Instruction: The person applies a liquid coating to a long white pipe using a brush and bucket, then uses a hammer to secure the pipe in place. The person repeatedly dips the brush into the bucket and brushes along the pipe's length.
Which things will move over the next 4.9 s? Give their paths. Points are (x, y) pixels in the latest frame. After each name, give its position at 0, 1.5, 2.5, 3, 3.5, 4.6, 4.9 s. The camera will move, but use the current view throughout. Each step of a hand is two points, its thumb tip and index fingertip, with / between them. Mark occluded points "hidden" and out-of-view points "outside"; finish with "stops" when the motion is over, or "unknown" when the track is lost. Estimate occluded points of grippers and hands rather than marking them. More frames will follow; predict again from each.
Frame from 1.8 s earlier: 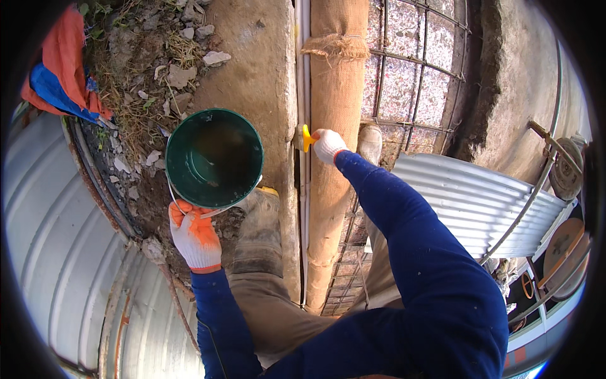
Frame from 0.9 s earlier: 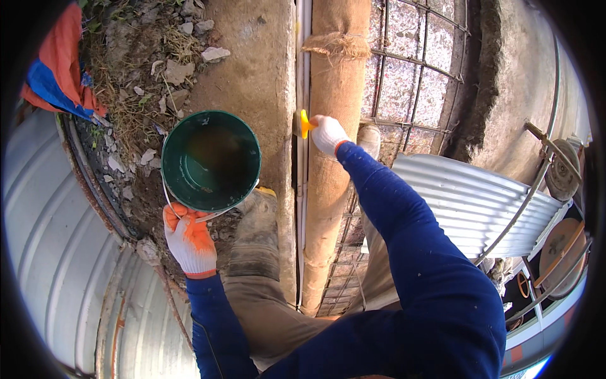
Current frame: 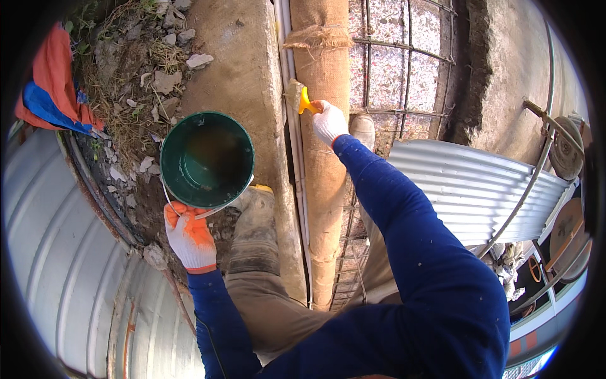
green plastic bucket: (207, 161) (224, 123) (144, 78) (137, 59) outside outside outside
yellow-handled paintbrush: (304, 100) (366, 126) (295, 14) (133, 3) outside outside outside
left hand: (188, 214)/(180, 208) (200, 184)/(188, 178) (109, 138)/(101, 130) (117, 103)/(113, 91) (182, 33)/(181, 22) (201, 15)/(191, 7) (184, 28)/(176, 21)
right hand: (317, 113)/(313, 105) (383, 143)/(372, 131) (348, 62)/(325, 26) (156, 6)/outside outside outside outside

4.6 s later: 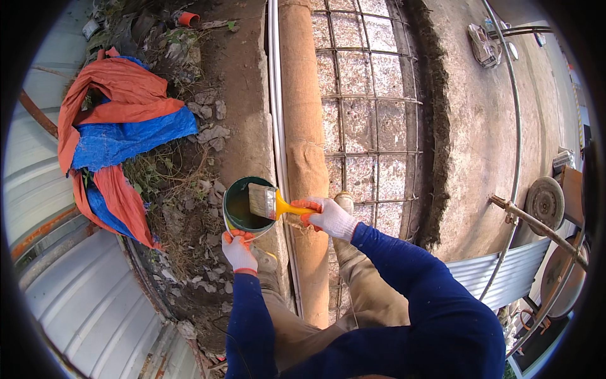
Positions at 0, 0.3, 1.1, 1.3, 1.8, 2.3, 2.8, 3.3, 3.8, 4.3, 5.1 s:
green plastic bucket: (250, 206) (241, 210) (228, 221) (226, 219) (226, 220) (228, 218) (230, 219) (234, 215) (234, 214) (234, 215) (237, 220)
yellow-handled paintbrush: (280, 205) (283, 197) (288, 213) (290, 191) (282, 124) (284, 148) (283, 176) (283, 127) (283, 170) (282, 179) (286, 188)
left hand: (242, 238)/(236, 233) (233, 241)/(228, 236) (215, 253)/(211, 248) (213, 250)/(208, 245) (213, 252)/(207, 246) (214, 250)/(210, 242) (214, 250)/(209, 243) (217, 246)/(213, 238) (217, 245)/(213, 238) (217, 246)/(212, 240) (220, 250)/(215, 244)
right hand: (304, 219)/(294, 206) (306, 210)/(298, 197) (298, 221)/(294, 215) (302, 194)/(296, 190) (290, 132)/(288, 126) (294, 151)/(289, 145) (292, 183)/(287, 179) (292, 140)/(288, 133) (290, 173)/(288, 170) (289, 191)/(286, 187) (292, 203)/(292, 195)

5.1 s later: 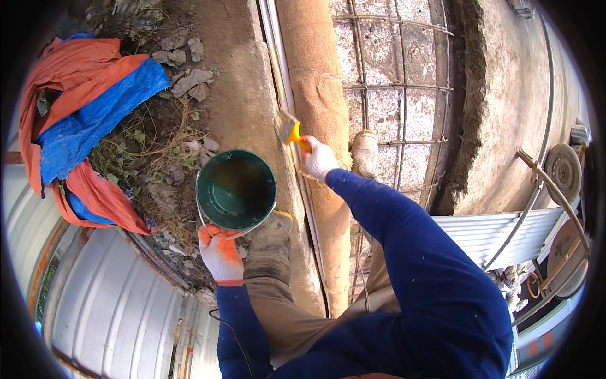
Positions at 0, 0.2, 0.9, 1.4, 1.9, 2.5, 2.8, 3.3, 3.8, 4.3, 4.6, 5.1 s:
green plastic bucket: (236, 190) (235, 195) (237, 201) (234, 208) (230, 213) (229, 214) (233, 211) (225, 215) (238, 200) (207, 209) (141, 236) (99, 306)
yellow-handled paintbrush: (294, 134) (310, 195) (300, 169) (297, 140) (304, 190) (304, 196) (306, 198) (306, 202) (300, 172) (383, 139) (457, 139) (496, 144)
left hand: (221, 235)/(214, 229) (222, 238)/(214, 233) (226, 245)/(218, 240) (223, 251)/(215, 247) (218, 255)/(211, 249) (216, 254)/(209, 252) (219, 254)/(212, 248) (213, 258)/(203, 254) (222, 244)/(216, 238) (202, 259)/(192, 257) (144, 287)/(132, 288) (95, 337)/(95, 335)
right hand: (304, 152)/(302, 141) (323, 200)/(317, 194) (307, 179)/(306, 175) (307, 150)/(304, 144) (312, 190)/(310, 189) (312, 211)/(309, 199) (306, 199)/(312, 201) (315, 218)/(312, 208) (312, 176)/(307, 171) (404, 154)/(394, 137) (470, 156)/(463, 140) (504, 164)/(499, 145)

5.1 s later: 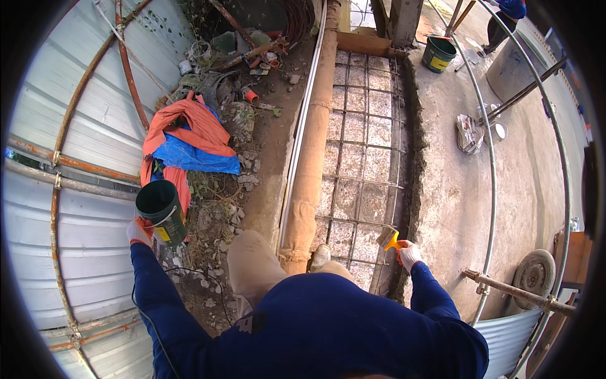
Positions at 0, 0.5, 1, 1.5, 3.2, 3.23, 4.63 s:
green plastic bucket: (162, 210) (177, 169) (289, 105) (323, 115) (308, 229) (313, 229) (234, 287)
yellow-handled paintbrush: (392, 241) (413, 224) (452, 189) (446, 156) (294, 89) (292, 93) hidden
left hand: (138, 215)/(139, 214) (158, 171)/(159, 168) (269, 112)/(269, 110) (302, 126)/(302, 122) (319, 247)/(318, 247) (322, 247)/(321, 246) (238, 309)/(238, 307)
right hand: (399, 252)/(397, 243) (417, 235)/(417, 227) (458, 199)/(458, 193) (454, 161)/(451, 156) (306, 79)/(300, 80) (305, 82)/(298, 84) (309, 84)/(305, 87)

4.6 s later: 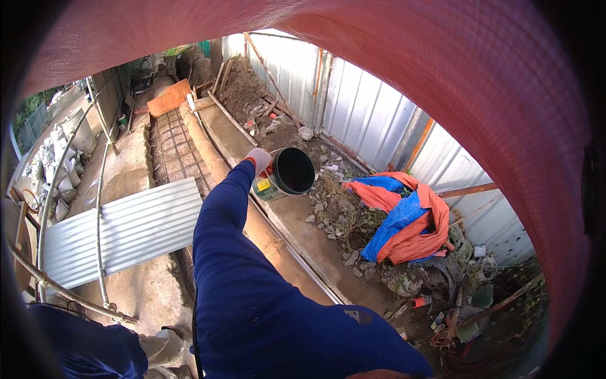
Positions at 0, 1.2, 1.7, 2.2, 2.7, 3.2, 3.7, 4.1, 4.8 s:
green plastic bucket: (285, 174) (287, 261) (281, 269) (318, 280) (352, 314) (347, 326) (328, 323) (313, 307) (326, 320)
yellow-handled paintbrush: hidden (376, 284) (384, 285) (378, 317) (366, 330) (358, 335) (328, 326) (315, 314) (324, 330)
left hand: (271, 166)/(273, 167) (275, 255)/(275, 257) (268, 264)/(269, 263) (300, 276)/(302, 274) (331, 303)/(335, 301) (331, 318)/(335, 317) (319, 315)/(321, 316) (305, 303)/(307, 304) (316, 315)/(319, 316)
right hand: (393, 341)/(395, 337) (386, 296)/(384, 294) (388, 301)/(389, 296) (384, 333)/(382, 327) (372, 349)/(371, 340) (361, 344)/(361, 339) (330, 334)/(331, 333) (315, 322)/(315, 322) (324, 332)/(325, 333)

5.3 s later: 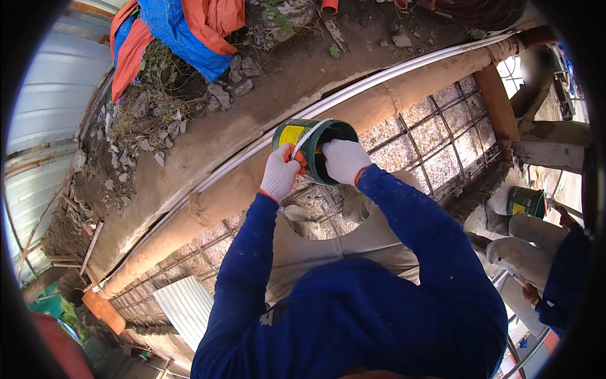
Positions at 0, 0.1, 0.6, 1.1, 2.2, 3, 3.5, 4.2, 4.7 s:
green plastic bucket: (313, 148) (311, 137) (276, 118) (248, 103) (223, 107) (230, 102) (236, 101) (229, 102) (226, 98)
yellow-handled paintbrush: (320, 150) (314, 137) (278, 123) (280, 98) (274, 137) (281, 131) (312, 114) (320, 107) (306, 115)
left hand: (296, 167)/(299, 159) (291, 154)/(294, 146) (249, 136)/(250, 128) (234, 119)/(231, 114) (218, 125)/(211, 123) (225, 116)/(219, 113) (223, 117)/(217, 114) stops
right hand: (329, 157)/(329, 155) (325, 146)/(325, 144) (293, 124)/(294, 122) (301, 105)/(295, 101) (282, 143)/(281, 137) (291, 133)/(291, 129) (301, 123)/(305, 118) (319, 116)/(323, 110) (309, 125)/(311, 117)

